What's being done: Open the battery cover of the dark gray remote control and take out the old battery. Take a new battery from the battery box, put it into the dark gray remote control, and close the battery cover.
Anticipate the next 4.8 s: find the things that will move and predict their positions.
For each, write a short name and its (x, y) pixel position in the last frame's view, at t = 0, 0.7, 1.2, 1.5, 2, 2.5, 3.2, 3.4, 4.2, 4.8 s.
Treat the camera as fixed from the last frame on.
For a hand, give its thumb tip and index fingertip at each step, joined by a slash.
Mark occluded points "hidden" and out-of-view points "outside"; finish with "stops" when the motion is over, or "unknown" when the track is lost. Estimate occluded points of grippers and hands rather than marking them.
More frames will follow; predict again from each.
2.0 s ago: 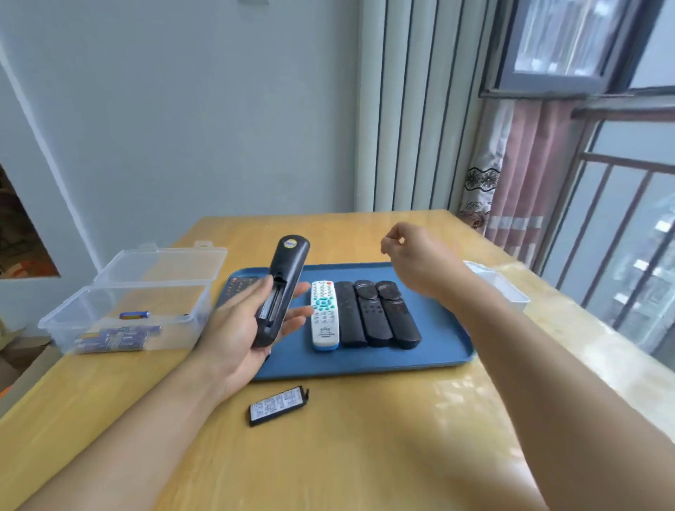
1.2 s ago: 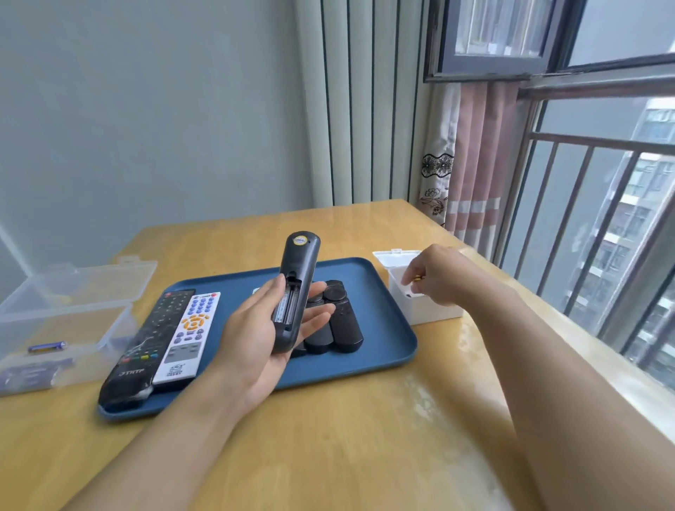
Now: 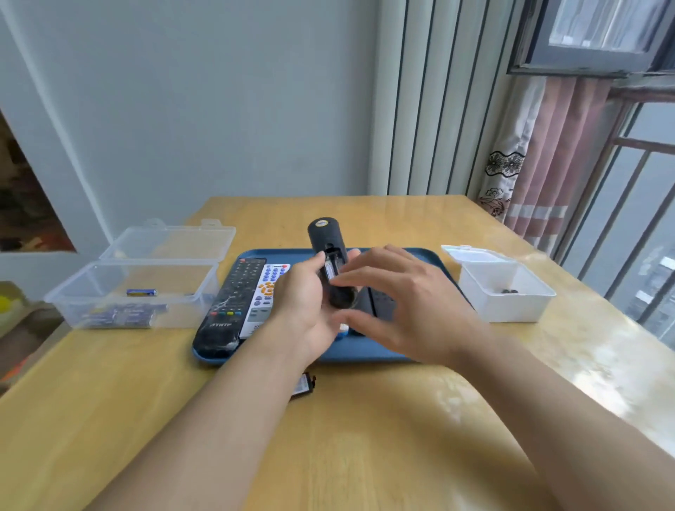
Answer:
dark gray remote control: (332, 262) (300, 305) (269, 335) (269, 335) (269, 335) (269, 335) (269, 335) (269, 335) (269, 335) (299, 299)
clear plastic battery box: (139, 292) (139, 292) (139, 292) (146, 290) (129, 282) (138, 279) (160, 289) (163, 298) (144, 290) (144, 290)
purple battery: hidden hidden hidden hidden hidden hidden (130, 290) (134, 294) (312, 243) (339, 260)
purple battery: hidden hidden hidden hidden hidden hidden hidden hidden (316, 259) (363, 276)
left hand: (325, 254)/(355, 257) (219, 234)/(220, 218) (90, 249)/(95, 230) (76, 293)/(40, 273) (59, 298)/(40, 266) (63, 292)/(51, 265) (70, 295)/(67, 265) (80, 303)/(69, 269) (234, 256)/(227, 259) (320, 321)/(298, 280)
right hand: (340, 308)/(338, 280) (295, 340)/(294, 316) (284, 335)/(284, 319) (207, 268)/(192, 263) (194, 287)/(176, 274) (189, 291)/(184, 294) (146, 282)/(146, 288) (153, 283)/(148, 293) (309, 256)/(295, 236) (340, 265)/(331, 251)

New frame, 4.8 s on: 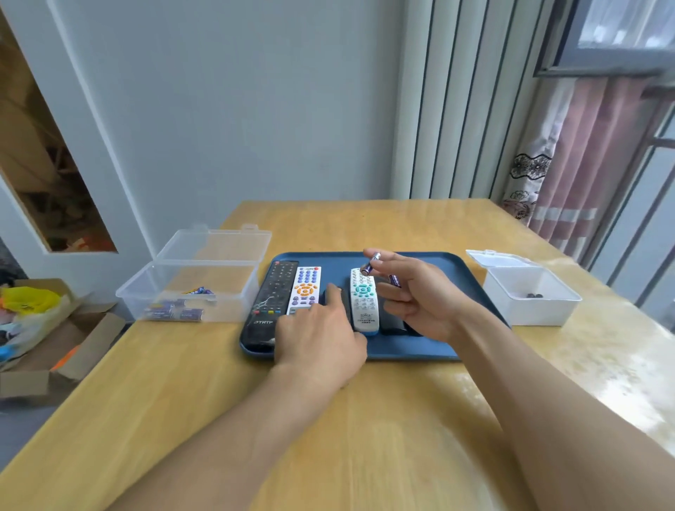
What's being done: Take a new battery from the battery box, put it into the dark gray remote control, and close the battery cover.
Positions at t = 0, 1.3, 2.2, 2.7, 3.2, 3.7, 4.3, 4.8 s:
dark gray remote control: (335, 300) (343, 269) (312, 264) (310, 266) (310, 266) (309, 265) (309, 268) (315, 269)
purple battery: (370, 264) (347, 287) (325, 283) (324, 284) (331, 280) (331, 280) (330, 286) (335, 291)
purple battery: (392, 279) (388, 267) (377, 254) (364, 262) (346, 273) (339, 274) (334, 280) (339, 286)
left hand: (354, 321)/(332, 283) (343, 258)/(372, 272) (318, 264)/(331, 264) (317, 267)/(320, 259) (329, 267)/(324, 265) (329, 267)/(324, 262) (328, 270)/(322, 265) (333, 274)/(330, 266)
right hand: (371, 269)/(363, 256) (344, 282)/(347, 256) (371, 257)/(354, 243) (355, 274)/(361, 260) (346, 282)/(355, 276) (346, 281)/(353, 276) (343, 286)/(346, 286) (345, 291)/(368, 283)

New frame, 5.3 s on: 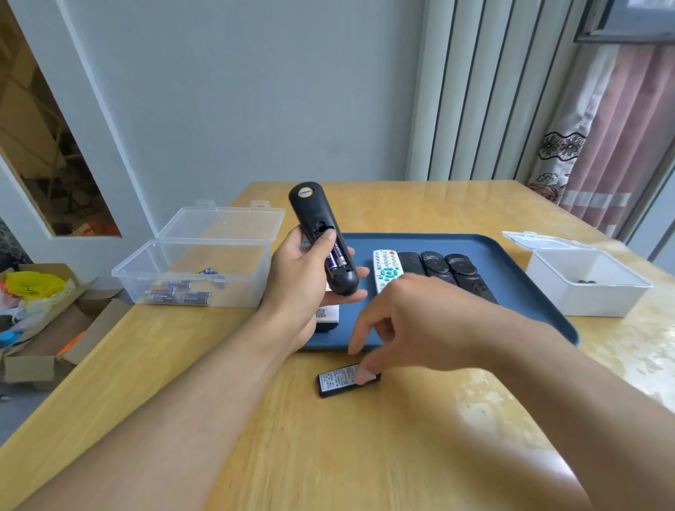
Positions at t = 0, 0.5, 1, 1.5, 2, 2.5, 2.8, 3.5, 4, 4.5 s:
dark gray remote control: (324, 238) (323, 236) (340, 244) (346, 247) (355, 251) (360, 252) (346, 246) (337, 258) (365, 270) (357, 285)
dark battery cover with white label: (347, 379) (367, 320) (410, 227) (391, 232) (369, 262) (366, 270) (354, 260) hidden hidden hidden
purple battery: (331, 260) (328, 249) (344, 263) (349, 260) hidden hidden hidden hidden hidden hidden
purple battery: (339, 257) (336, 248) (352, 261) (356, 259) hidden hidden hidden hidden hidden hidden
left hand: (332, 229)/(337, 228) (339, 230)/(338, 225) (354, 243)/(356, 230) (356, 235)/(364, 231) (362, 232)/(381, 240) (363, 246)/(377, 232) (354, 233)/(358, 225) (322, 228)/(354, 235) (319, 260)/(319, 234) (328, 273)/(332, 263)
right hand: (350, 379)/(349, 348) (371, 333)/(382, 318) (400, 234)/(409, 229) (394, 235)/(388, 194) (377, 259)/(369, 230) (372, 274)/(381, 240) (355, 296)/(366, 262) (346, 313)/(334, 273) (362, 280)/(359, 260) (355, 324)/(350, 292)

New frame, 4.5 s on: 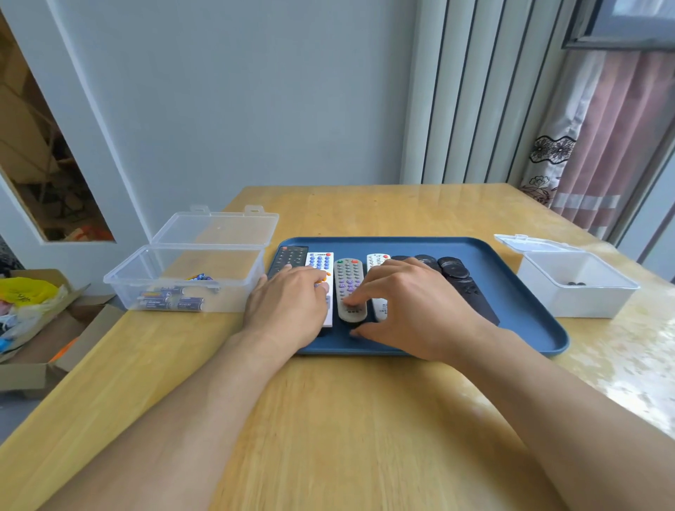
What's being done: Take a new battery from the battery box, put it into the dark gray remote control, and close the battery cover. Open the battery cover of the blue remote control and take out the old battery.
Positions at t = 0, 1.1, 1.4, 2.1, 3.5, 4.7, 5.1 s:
dark gray remote control: (350, 289) (353, 314) stops
blue remote control with white face: (379, 287) (379, 287) (379, 287) (379, 282) (358, 248) (340, 240) (347, 237)
blue battery cover: hidden hidden hidden hidden (345, 281) (381, 391) (381, 391)
left hand: (321, 278)/(326, 267) (349, 286)/(345, 267) (350, 288)/(344, 268) (352, 288)/(346, 267) (332, 246)/(358, 247) (320, 240)/(345, 228) (328, 239)/(350, 224)
right hand: (348, 328)/(343, 297) (380, 280)/(394, 259) (352, 297)/(368, 306) (360, 314)/(389, 306) (365, 262)/(354, 250) (351, 273)/(352, 263) (355, 277)/(339, 253)

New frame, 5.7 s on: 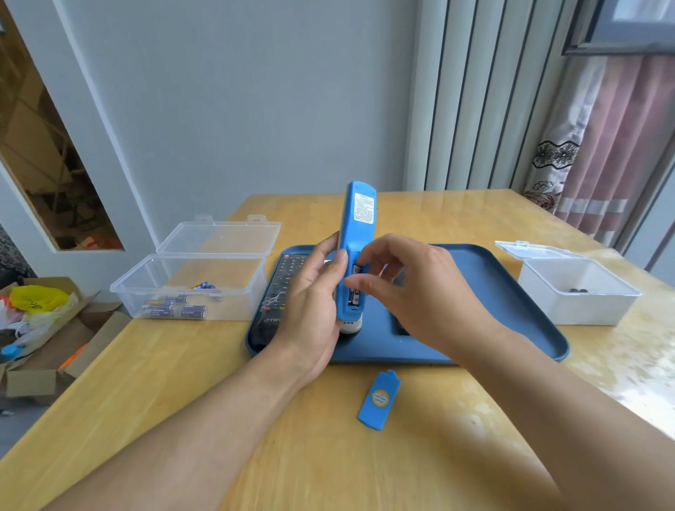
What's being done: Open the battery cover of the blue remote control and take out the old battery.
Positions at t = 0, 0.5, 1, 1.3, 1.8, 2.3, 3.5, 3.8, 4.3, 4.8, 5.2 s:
blue remote control with white face: (355, 251) (345, 245) (350, 244) (343, 242) (353, 249) (354, 247) (352, 253) (354, 266) (360, 266) (363, 260) (368, 265)
pair of dark batteries: (355, 284) (349, 271) (353, 283) (347, 268) (355, 289) (355, 286) (350, 277) (349, 300) (409, 239) (557, 239) (558, 273)
left hand: (347, 254)/(359, 230) (335, 247)/(343, 222) (342, 248)/(350, 222) (335, 245)/(341, 218) (346, 252)/(356, 225) (341, 248)/(352, 224) (343, 246)/(365, 251) (348, 252)/(368, 265) (344, 252)/(366, 262) (343, 245)/(370, 256) (347, 246)/(377, 258)
right hand: (347, 279)/(362, 274) (339, 282)/(354, 263) (344, 276)/(358, 268) (340, 279)/(350, 259) (344, 275)/(362, 266) (347, 271)/(355, 277) (353, 301)/(349, 298) (357, 310)/(348, 301) (401, 237)/(406, 241) (555, 259)/(541, 252) (562, 287)/(547, 282)

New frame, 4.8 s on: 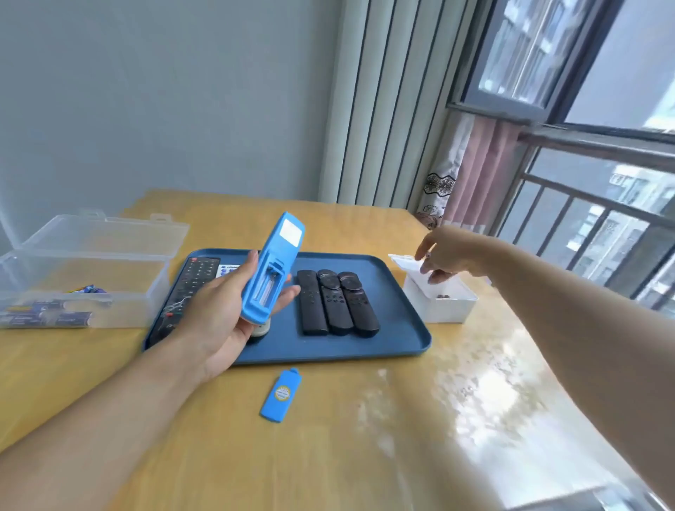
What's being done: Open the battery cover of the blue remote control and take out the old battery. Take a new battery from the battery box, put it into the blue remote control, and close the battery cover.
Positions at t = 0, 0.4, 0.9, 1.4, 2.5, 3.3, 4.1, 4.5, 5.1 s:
blue remote control with white face: (273, 268) (278, 272) (275, 276) (264, 276) (280, 322) hidden hidden hidden (280, 323)
clear plastic battery box: (84, 287) (84, 287) (84, 287) (84, 287) (84, 287) (78, 290) (84, 289) (84, 291) (61, 282)
pair of dark batteries: (428, 256) (428, 283) (429, 289) (431, 297) stops
pair of blue batteries: hidden hidden hidden hidden hidden hidden hidden (9, 283) (309, 255)
left hand: (254, 253)/(280, 264) (258, 255)/(286, 266) (256, 258)/(282, 268) (247, 265)/(272, 272) (194, 246)/(212, 244) outside outside outside (252, 283)/(238, 285)
right hand: (428, 272)/(419, 266) (431, 293)/(422, 290) (437, 275)/(414, 280) (255, 328)/(254, 302) (274, 353)/(279, 337) (109, 273)/(87, 269) (23, 286)/(30, 299) (39, 269)/(42, 274) (304, 260)/(297, 248)

